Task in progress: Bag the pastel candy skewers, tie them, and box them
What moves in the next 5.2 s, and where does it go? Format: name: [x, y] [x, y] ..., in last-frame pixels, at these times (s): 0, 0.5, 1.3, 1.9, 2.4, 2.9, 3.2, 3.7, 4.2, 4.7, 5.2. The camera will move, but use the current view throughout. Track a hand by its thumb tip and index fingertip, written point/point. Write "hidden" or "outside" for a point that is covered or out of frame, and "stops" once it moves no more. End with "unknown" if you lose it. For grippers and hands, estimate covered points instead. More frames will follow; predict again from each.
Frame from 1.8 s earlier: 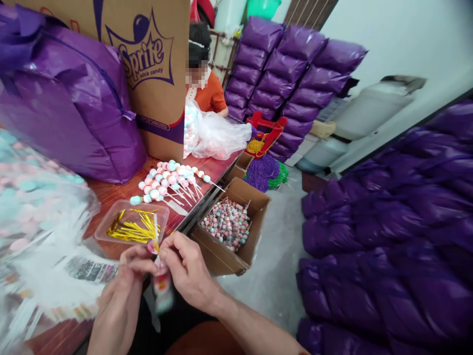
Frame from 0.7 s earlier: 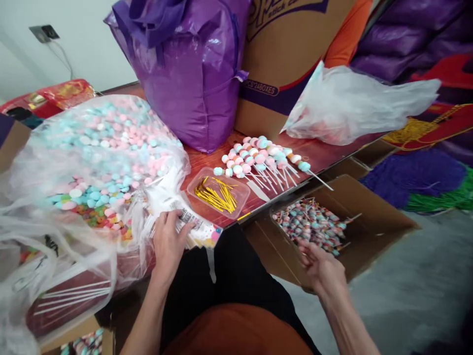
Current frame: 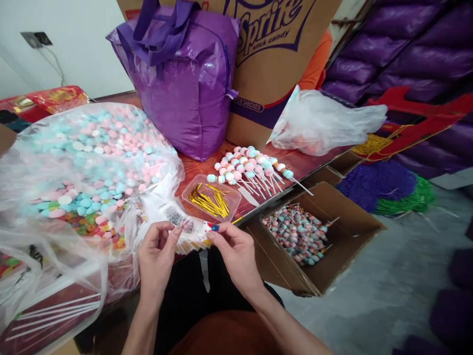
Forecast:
clear printed candy bag: [192, 228] [201, 222] [188, 208] [183, 204] [192, 211] [197, 216] [191, 215] [189, 213] [184, 212] [169, 211] [180, 203]
blue and pink candy skewer: hidden hidden hidden [225, 196] [225, 217] [206, 219] [199, 219] [194, 216] [184, 212] [170, 213] [180, 205]
left hand: [180, 230]/[174, 235] [199, 220]/[195, 226] [174, 203]/[171, 211] [166, 200]/[168, 208] [175, 202]/[174, 209] [181, 204]/[185, 207] [189, 206]/[193, 211] [195, 208]/[196, 208] [191, 214]/[196, 214] [186, 224]/[187, 226] [184, 218]/[182, 225]
right hand: [209, 231]/[213, 240] [220, 219]/[227, 238] [236, 182]/[236, 188] [255, 209]/[250, 213] [262, 223]/[256, 225] [234, 228]/[230, 232] [222, 229]/[219, 235] [217, 229]/[217, 241] [208, 234]/[212, 249] [189, 228]/[192, 251] [223, 199]/[220, 200]

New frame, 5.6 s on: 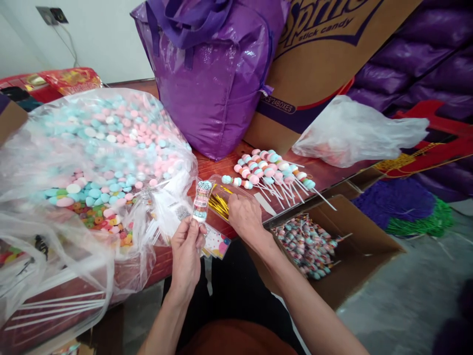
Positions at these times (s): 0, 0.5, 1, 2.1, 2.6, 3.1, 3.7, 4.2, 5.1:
clear printed candy bag: [202, 201] [197, 200] [213, 199] [225, 207] [211, 200] [215, 201] [198, 216] [304, 218] hidden
blue and pink candy skewer: [201, 203] [197, 202] [212, 201] [224, 209] [211, 203] [214, 204] [199, 219] [304, 220] hidden
gold twist tie: hidden [226, 193] [209, 222] [218, 232] [212, 228] [212, 228] [213, 241] [304, 246] hidden
left hand: [199, 220]/[200, 227] [197, 219]/[192, 222] [206, 220]/[205, 224] [219, 225]/[214, 229] [217, 227]/[209, 226] [209, 221]/[214, 221] [212, 236]/[220, 241] [207, 228]/[203, 223] [200, 225]/[195, 230]
right hand: [233, 203]/[230, 204] [232, 200]/[227, 203] [215, 223]/[210, 227] [224, 229]/[223, 234] [228, 232]/[213, 229] [221, 230]/[213, 237] [221, 239]/[212, 247] [302, 254]/[302, 258] [218, 234]/[220, 238]

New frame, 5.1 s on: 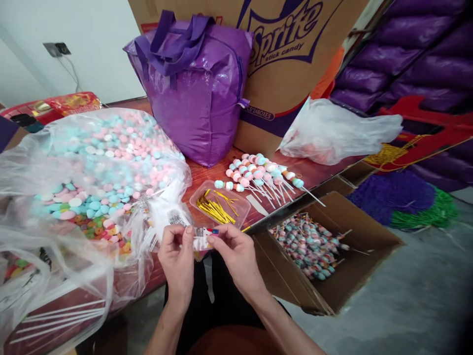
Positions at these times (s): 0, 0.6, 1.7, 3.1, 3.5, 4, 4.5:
clear printed candy bag: [198, 236] [202, 237] [211, 232] [203, 242] [203, 239] [207, 225] [188, 219]
left hand: [191, 228]/[187, 233] [194, 227]/[192, 236] [203, 237]/[207, 246] [193, 233]/[194, 232] [193, 228]/[191, 236] [194, 217]/[193, 227] [176, 210]/[176, 220]
right hand: [208, 235]/[211, 239] [214, 234]/[211, 235] [226, 230]/[218, 227] [217, 234]/[229, 256] [219, 234]/[230, 256] [230, 215]/[235, 237] [251, 186]/[250, 187]

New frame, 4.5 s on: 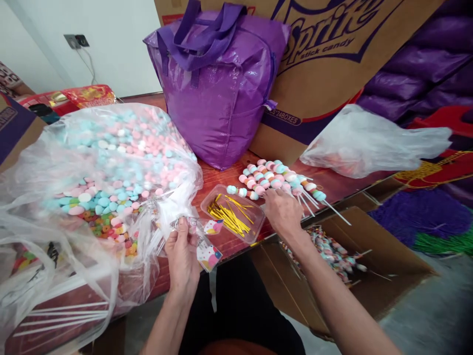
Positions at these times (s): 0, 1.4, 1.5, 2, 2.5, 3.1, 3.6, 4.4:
clear printed candy bag: [200, 227] [192, 232] [192, 231] [192, 230] [191, 231] [196, 236] [198, 232] [200, 233]
pink and white candy skewer: hidden [238, 218] [235, 226] [238, 242] [233, 249] [219, 250] [214, 243] [215, 242]
left hand: [187, 217]/[186, 227] [174, 225]/[179, 237] [173, 224]/[177, 235] [176, 223]/[179, 232] [178, 222]/[182, 228] [180, 224]/[186, 226] [195, 228]/[199, 230] [204, 228]/[206, 232]
right hand: [267, 194]/[265, 195] [236, 243]/[238, 256] [239, 251]/[243, 265] [255, 268]/[251, 270] [258, 270]/[253, 267] [248, 269]/[240, 276] [239, 264]/[232, 270] [243, 259]/[233, 261]

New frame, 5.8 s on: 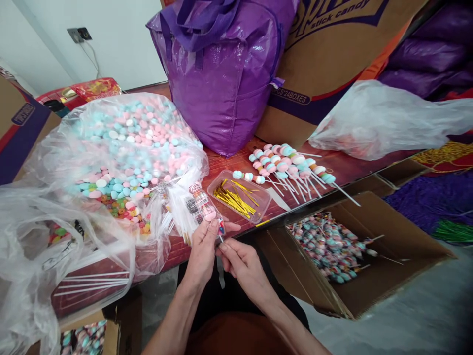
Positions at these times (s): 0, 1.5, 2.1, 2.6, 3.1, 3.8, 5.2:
clear printed candy bag: [206, 207] [205, 198] [206, 187] [213, 181] [214, 185] [228, 197] [227, 195]
pink and white candy skewer: [207, 209] [205, 200] [207, 189] [213, 182] [214, 187] [228, 199] [227, 198]
gold twist tie: hidden hidden hidden [223, 195] [219, 209] [216, 216] [228, 221]
right hand: [221, 242]/[220, 260] [242, 196]/[236, 197] [234, 198]/[232, 205] [230, 199]/[229, 202] [224, 209]/[222, 215] [231, 219]/[229, 225] [234, 224]/[224, 226]

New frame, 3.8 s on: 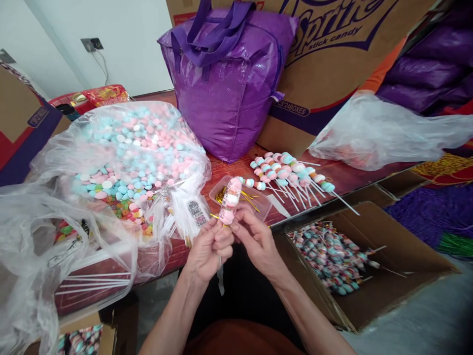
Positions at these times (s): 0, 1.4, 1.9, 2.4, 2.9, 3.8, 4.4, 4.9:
clear printed candy bag: [231, 201] [229, 200] [225, 221] [225, 211] hidden hidden hidden hidden
pink and white candy skewer: [230, 203] [229, 203] [223, 222] [226, 213] hidden hidden hidden hidden
gold twist tie: [218, 219] [230, 225] [217, 231] [235, 237] hidden hidden hidden hidden
clear printed candy bag: hidden hidden hidden hidden [202, 224] [221, 229] [226, 226] [219, 211]
left hand: [226, 219]/[220, 227] [232, 225]/[228, 226] [200, 226]/[220, 244] [240, 234]/[242, 241] [198, 215]/[197, 220] [219, 222]/[217, 221] [210, 214]/[201, 219] [201, 198]/[199, 208]
right hand: [232, 222]/[231, 228] [236, 228]/[226, 229] [228, 228]/[223, 237] [239, 247]/[235, 264] [348, 251]/[338, 249] [235, 226]/[239, 243] [247, 221]/[254, 242] [267, 189]/[265, 200]

